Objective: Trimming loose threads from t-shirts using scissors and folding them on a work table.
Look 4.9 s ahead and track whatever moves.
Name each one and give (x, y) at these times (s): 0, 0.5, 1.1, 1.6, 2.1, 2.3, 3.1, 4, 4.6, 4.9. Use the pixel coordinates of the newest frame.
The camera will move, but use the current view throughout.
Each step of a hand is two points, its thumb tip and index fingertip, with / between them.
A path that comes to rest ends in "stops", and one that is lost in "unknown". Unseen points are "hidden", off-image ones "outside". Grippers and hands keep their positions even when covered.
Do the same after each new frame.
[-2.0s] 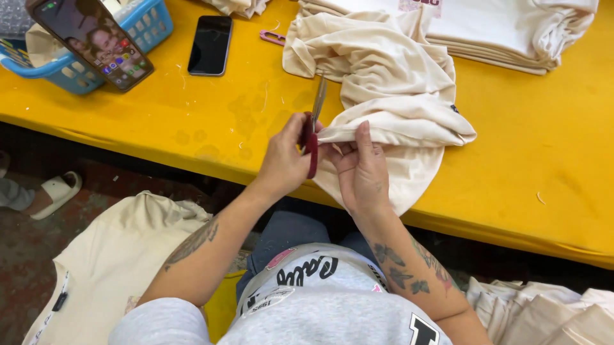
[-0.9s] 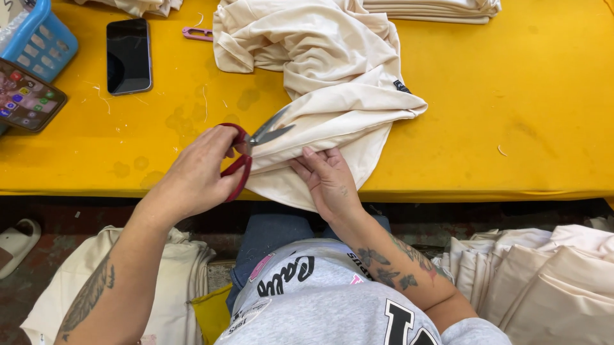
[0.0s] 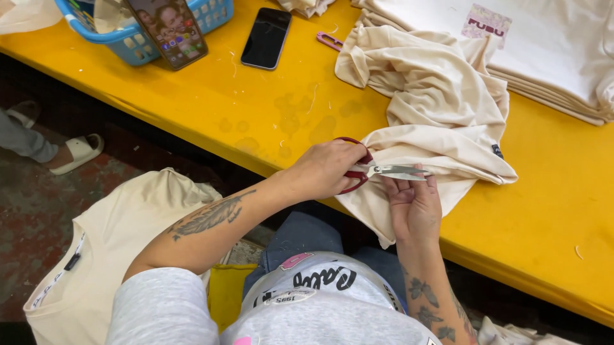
red-handled scissors: (370, 171) (359, 163) (354, 172) (346, 162) (351, 163) (352, 161) (359, 166) (364, 163) (360, 154) (358, 154)
left hand: (349, 179)/(364, 157) (340, 177)/(355, 157) (331, 184)/(347, 162) (320, 173)/(337, 153) (324, 170)/(339, 157) (324, 169)/(338, 156) (332, 176)/(345, 159) (343, 170)/(349, 159) (346, 170)/(353, 150) (333, 165)/(351, 146)
right hand: (413, 168)/(418, 163) (419, 173)/(431, 164) (386, 173)/(396, 165) (385, 174)/(396, 165) (383, 175)/(392, 166) (384, 173)/(391, 166) (404, 176)/(411, 168) (399, 173)/(405, 168) (427, 165)/(428, 161) (414, 170)/(422, 163)

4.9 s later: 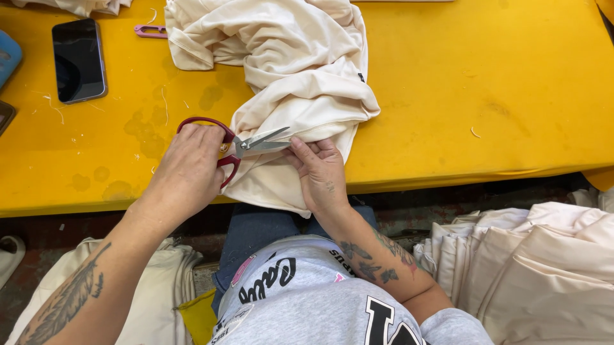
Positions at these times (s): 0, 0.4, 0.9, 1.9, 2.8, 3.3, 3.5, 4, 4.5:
red-handled scissors: (237, 147) (246, 146) (246, 148) (247, 142) (261, 139) (260, 139) (262, 138) (265, 137) (255, 126)
left hand: (217, 171)/(224, 143) (223, 166)/(232, 142) (218, 164)/(229, 149) (231, 162)/(234, 141) (236, 161)/(246, 137) (239, 159)/(246, 139) (240, 159)/(247, 136) (241, 157)/(247, 139) (239, 153)/(241, 136)
right hand: (292, 138)/(298, 127) (291, 144)/(297, 132) (289, 143)/(295, 133) (319, 124)/(322, 116) (311, 133)/(319, 122) (307, 132)/(318, 121) (305, 134)/(314, 123) (299, 134)/(309, 124) (300, 133)/(311, 122)

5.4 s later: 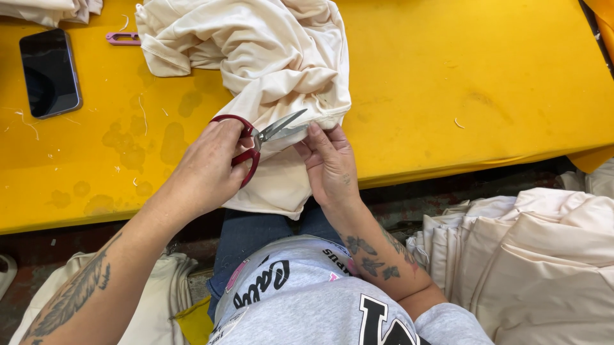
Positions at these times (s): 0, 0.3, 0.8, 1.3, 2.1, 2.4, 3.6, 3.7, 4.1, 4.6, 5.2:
red-handled scissors: (256, 140) (250, 140) (255, 140) (254, 141) (258, 138) (257, 137) (262, 134) (262, 134) (213, 113) (186, 165) (196, 186)
cream FUBU t-shirt: (276, 88) (277, 88) (278, 86) (277, 88) (276, 87) (277, 87) (276, 87) (276, 87) (278, 93) (276, 104) (276, 105)
left hand: (243, 164)/(247, 140) (234, 163)/(240, 134) (236, 162)/(241, 136) (232, 165)/(237, 145) (238, 161)/(241, 139) (238, 160)/(240, 138) (243, 152)/(243, 134) (244, 152)/(243, 135) (206, 144)/(200, 124) (185, 183)/(180, 166) (199, 203)/(195, 183)
right hand: (310, 126)/(314, 113) (307, 131)/(317, 116) (303, 135)/(313, 120) (301, 134)/(311, 121) (293, 134)/(303, 119) (324, 119)/(315, 115) (321, 123)/(308, 124) (321, 123)/(309, 124) (366, 100)/(354, 97) (359, 100)/(347, 92) (320, 140)/(309, 127)

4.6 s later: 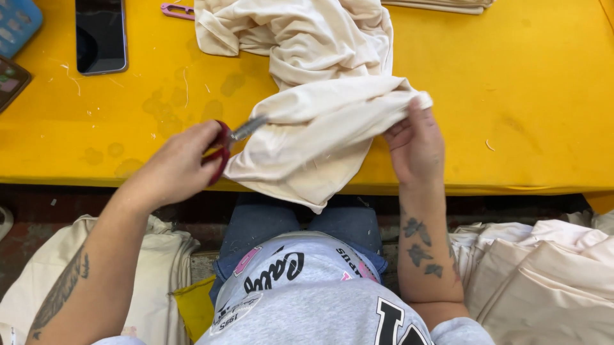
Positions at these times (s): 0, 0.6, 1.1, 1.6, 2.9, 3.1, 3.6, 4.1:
red-handled scissors: (227, 140) (230, 163) (207, 136) (181, 115) (166, 127) stops
cream FUBU t-shirt: (321, 96) (321, 96) (320, 98) (324, 99) (388, 187) (406, 179) (340, 99) (341, 110)
left hand: (221, 158)/(218, 141) (229, 180)/(228, 160) (206, 160)/(197, 149) (180, 132)/(164, 116) (418, 280)/(447, 266) (319, 169)/(298, 124) outside (402, 90)/(405, 81)
right hand: (405, 104)/(392, 95) (358, 138)/(348, 123) (384, 132)/(366, 117) (394, 128)/(386, 111) (325, 181)/(307, 115) (403, 164)/(385, 101) (526, 102)/(495, 75) (506, 90)/(541, 74)

